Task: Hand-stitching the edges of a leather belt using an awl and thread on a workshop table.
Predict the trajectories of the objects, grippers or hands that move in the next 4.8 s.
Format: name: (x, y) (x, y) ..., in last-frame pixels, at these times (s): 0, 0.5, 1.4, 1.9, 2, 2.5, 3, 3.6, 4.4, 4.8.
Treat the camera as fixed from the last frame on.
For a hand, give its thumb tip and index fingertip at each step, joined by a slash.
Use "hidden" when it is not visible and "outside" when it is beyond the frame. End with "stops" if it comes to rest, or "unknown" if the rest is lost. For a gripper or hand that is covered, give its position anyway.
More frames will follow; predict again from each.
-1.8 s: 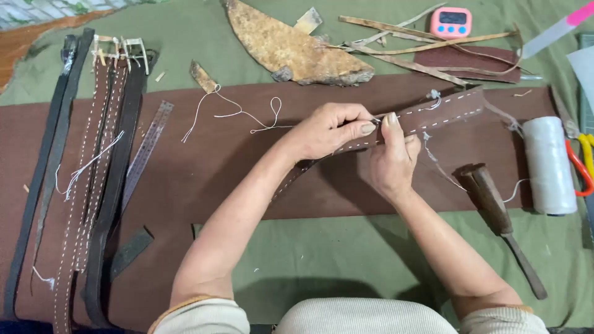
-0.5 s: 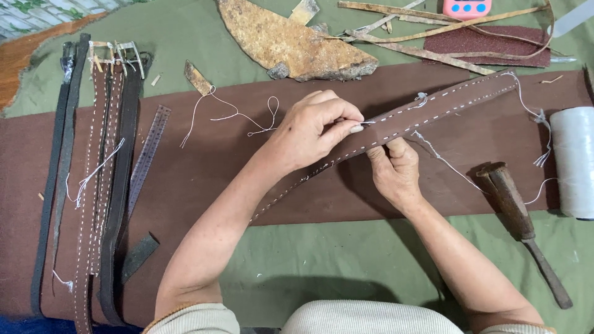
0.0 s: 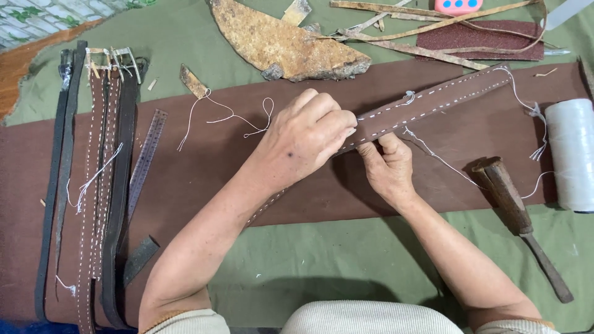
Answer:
brown leather belt with white stitching: (357, 132) (357, 134) (345, 128) (351, 124) (352, 122) (353, 108) (341, 112) (337, 111) (342, 112) (345, 117)
wooden-handled awl: hidden hidden hidden hidden hidden (357, 134) (350, 151) (353, 166) (356, 154) (364, 169)
left hand: (344, 126)/(348, 123) (369, 110)/(361, 115) (321, 100)/(325, 108) (342, 111)/(346, 105) (343, 113)/(348, 107) (345, 123)/(346, 103) (332, 121)/(333, 109) (328, 118)/(331, 105) (332, 120)/(331, 113) (333, 124)/(341, 110)
right hand: (357, 140)/(357, 135) (358, 141)/(358, 136) (358, 138)/(355, 131) (356, 138)/(354, 132) (357, 137)/(355, 132) (356, 135)/(352, 129) (353, 149)/(349, 142) (362, 149)/(341, 142) (352, 156)/(352, 144) (360, 155)/(354, 149)

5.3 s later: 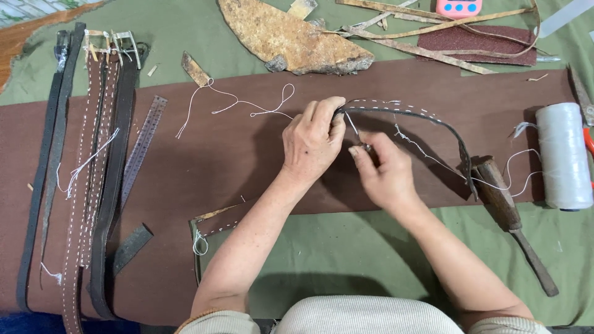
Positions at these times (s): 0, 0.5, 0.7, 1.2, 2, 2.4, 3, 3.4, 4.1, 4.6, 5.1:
brown leather belt with white stitching: (346, 107) (339, 108) (338, 108) (328, 104) (352, 120) (352, 119) (357, 123) (356, 122) (334, 102) (319, 87) (339, 101)
wooden-handled awl: (365, 148) (365, 166) (362, 160) (368, 171) (369, 186) stops
long white stitching thread: (260, 108) (260, 108) (260, 108) (260, 108) (260, 108) (260, 108) (261, 107) (261, 107) (356, 146) (410, 177) (466, 209)
left hand: (336, 115)/(341, 101) (329, 117)/(334, 93) (333, 117)/(337, 100) (321, 111)/(330, 106) (347, 126)/(349, 117) (348, 126)/(351, 117) (355, 130)/(357, 128) (353, 128)/(356, 126) (329, 108)/(332, 108) (313, 94)/(316, 97) (331, 108)/(335, 102)
right hand: (352, 149)/(356, 141) (358, 151)/(352, 148) (356, 152)/(350, 149) (359, 173)/(365, 158) (358, 151)/(359, 153) (358, 147)/(371, 133) (369, 136)/(367, 134) (366, 143)/(368, 149) (384, 180)/(379, 161) unknown

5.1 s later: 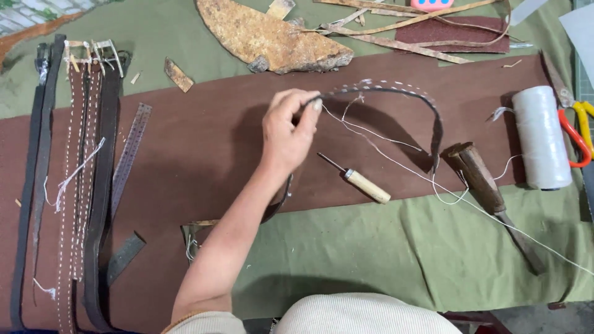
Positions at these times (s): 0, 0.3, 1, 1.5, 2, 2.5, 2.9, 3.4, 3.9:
brown leather belt with white stitching: (319, 96) (361, 146) (361, 178) (351, 170) (346, 162) (348, 171) (352, 179) (356, 179) (363, 183)
wooden-handled awl: (357, 181) (357, 181) (357, 181) (371, 194) (383, 206) (370, 196) hidden hidden hidden
long white stitching thread: (445, 191) (465, 202) (452, 205) stops
left hand: (312, 103)/(315, 96) (351, 156)/(356, 137) (353, 177)/(359, 173) (342, 167)/(347, 163) (337, 163)/(341, 156) (341, 167)/(346, 164) (344, 173)/(349, 171) (347, 175)/(353, 174) (353, 179)/(360, 174)
right hand: (542, 219)/(533, 210) (389, 159)/(362, 164) (372, 174)/(372, 166) (356, 189)/(356, 180) (380, 214)/(377, 196) (366, 202)/(367, 186) (371, 190)/(370, 186) (357, 176)/(354, 178) (391, 176)/(368, 169)

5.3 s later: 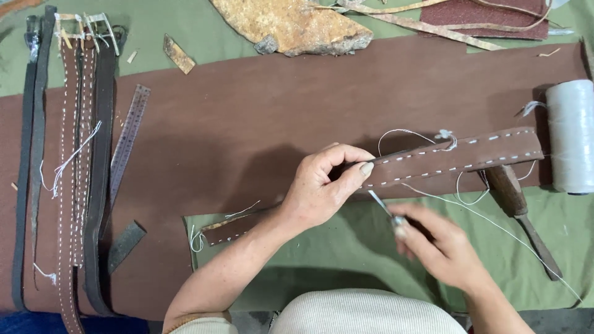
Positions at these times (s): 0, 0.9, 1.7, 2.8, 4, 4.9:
brown leather belt with white stitching: (376, 173) (381, 177) (379, 141) (371, 157) (380, 160) (385, 147)
wooden-handled awl: (399, 223) (413, 221) (374, 167) hidden hidden (380, 164)
left hand: (365, 168)/(372, 168) (371, 171)/(379, 168) (364, 150)/(365, 152) (366, 166)/(365, 169) (376, 168)/(379, 174) (375, 154)/(378, 148)
right hand: (401, 231)/(390, 212) (417, 230)/(406, 206) (360, 166)/(369, 153) (388, 154)/(382, 172) (399, 167)/(390, 175) (389, 170)/(381, 177)

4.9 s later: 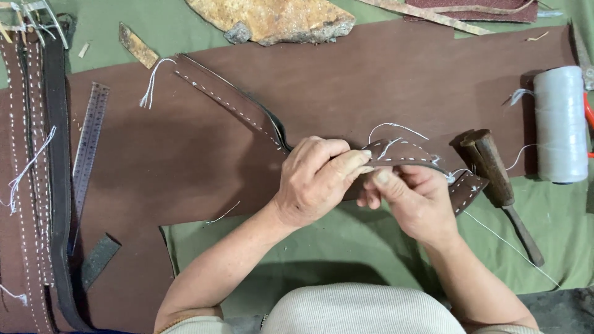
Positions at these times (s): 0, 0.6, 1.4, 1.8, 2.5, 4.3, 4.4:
brown leather belt with white stitching: (373, 152) (377, 190) (373, 200) (372, 201) (366, 196) (343, 202) (340, 201)
wooden-handled awl: (368, 171) (356, 214) (351, 225) (353, 223) (346, 220) (331, 237) (330, 237)
long white stitching thread: (509, 244) (386, 136) (454, 234) (439, 244) (435, 238) (444, 99) (444, 103)
left hand: (362, 160)/(365, 154) (364, 188)/(363, 186) (361, 200)/(361, 194) (362, 200)/(362, 188) (359, 195)/(358, 187) (336, 204)/(336, 201) (334, 202)/(334, 199)
right hand: (378, 173)/(369, 181) (408, 187)/(387, 163) (401, 194)/(380, 189) (373, 182)/(356, 181) (378, 175)/(365, 173) (514, 58)/(492, 53) unknown

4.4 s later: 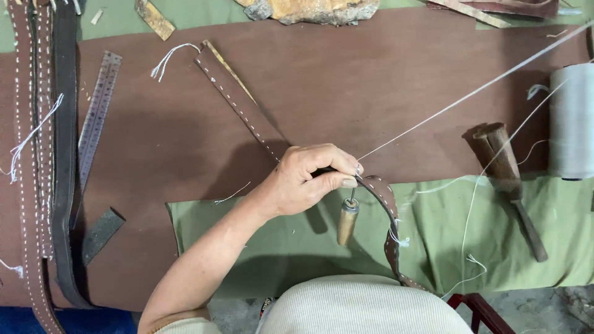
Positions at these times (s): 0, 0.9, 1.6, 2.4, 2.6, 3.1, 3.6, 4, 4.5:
brown leather belt with white stitching: (360, 179) (342, 128) (351, 144) (355, 167) (356, 157) stops
wooden-handled awl: (348, 214) (352, 164) (361, 182) (403, 183) (391, 180) (374, 194) (376, 201) (369, 201) (374, 195)
long white stitching thread: (456, 98) (458, 139) stops
left hand: (353, 180)/(354, 177) (335, 133)/(336, 129) (346, 146)/(344, 142) (353, 165)/(347, 171) (345, 160)/(345, 166) (339, 161)/(341, 154) stops

